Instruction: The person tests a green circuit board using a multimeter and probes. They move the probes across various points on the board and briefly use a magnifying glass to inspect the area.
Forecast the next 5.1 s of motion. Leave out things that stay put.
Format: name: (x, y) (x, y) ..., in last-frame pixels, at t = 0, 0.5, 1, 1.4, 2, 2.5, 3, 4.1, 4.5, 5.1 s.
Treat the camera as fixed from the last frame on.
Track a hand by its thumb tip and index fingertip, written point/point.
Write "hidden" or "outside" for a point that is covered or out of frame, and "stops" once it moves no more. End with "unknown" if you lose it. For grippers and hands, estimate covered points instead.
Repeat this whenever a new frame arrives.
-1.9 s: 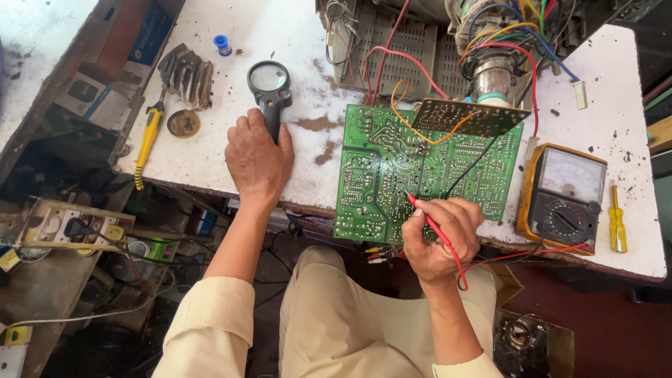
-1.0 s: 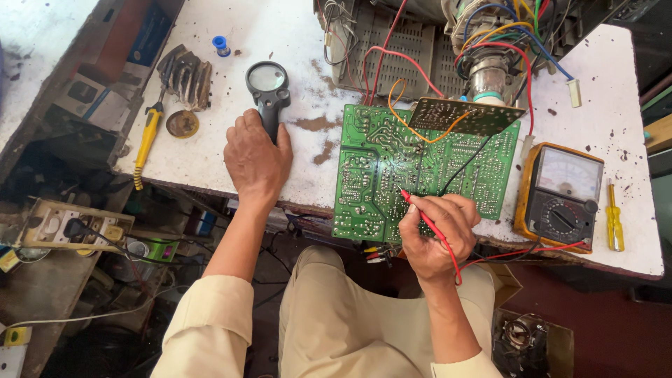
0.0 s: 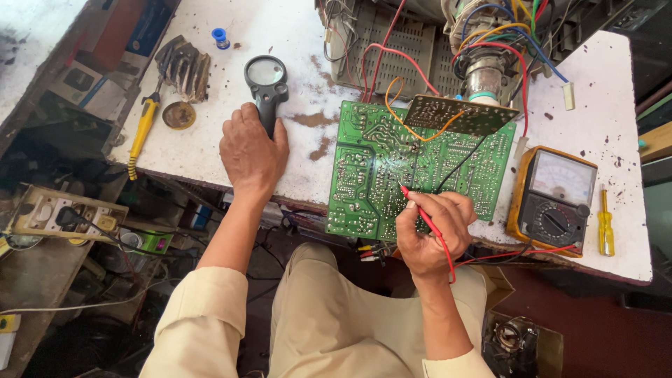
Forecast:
red multimeter test probe: (423, 214) (420, 216) (424, 216) (423, 215) (424, 210) (425, 210) (423, 204) (586, 218) (578, 211) (482, 238)
right hand: (412, 201)/(413, 191) (407, 203)/(408, 193) (414, 202)/(414, 194) (412, 201)/(414, 194) (411, 198)/(414, 189) (413, 198)/(416, 189) (408, 194)/(414, 183) (547, 217)/(568, 219) (553, 212)/(563, 227) (468, 225)/(477, 214)

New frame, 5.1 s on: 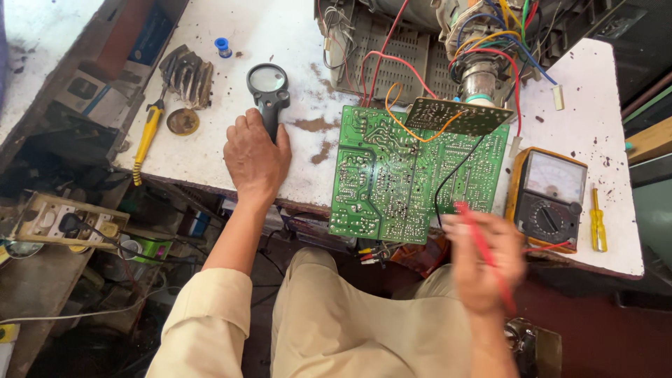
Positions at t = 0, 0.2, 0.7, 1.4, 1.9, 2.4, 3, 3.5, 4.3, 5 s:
red multimeter test probe: (478, 238) (436, 225) (421, 215) (419, 208) (424, 220) (422, 217) (425, 217) stops
right hand: (463, 226)/(472, 215) (425, 213)/(429, 201) (409, 199)/(411, 188) (407, 195)/(410, 184) (414, 207)/(416, 199) (411, 203)/(413, 195) stops

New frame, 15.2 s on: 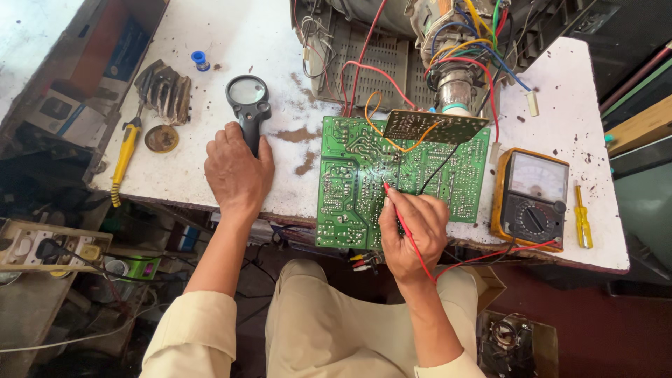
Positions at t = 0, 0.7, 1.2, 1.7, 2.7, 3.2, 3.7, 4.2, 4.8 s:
red multimeter test probe: (398, 213) (423, 225) (428, 222) (425, 221) (425, 220) (424, 218) stops
right hand: (387, 202)/(391, 189) (414, 211)/(419, 202) (417, 208)/(421, 200) (414, 208)/(418, 200) (412, 207)/(416, 199) (410, 203)/(416, 195) stops

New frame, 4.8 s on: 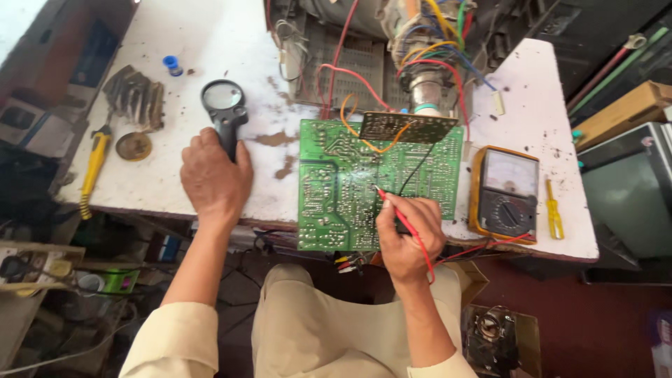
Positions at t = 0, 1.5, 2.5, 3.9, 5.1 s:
red multimeter test probe: (400, 215) (410, 201) (413, 197) (410, 209) (408, 221)
right hand: (387, 202)/(391, 195) (396, 184)/(401, 175) (402, 182)/(405, 174) (399, 195)/(403, 187) (394, 207)/(398, 200)

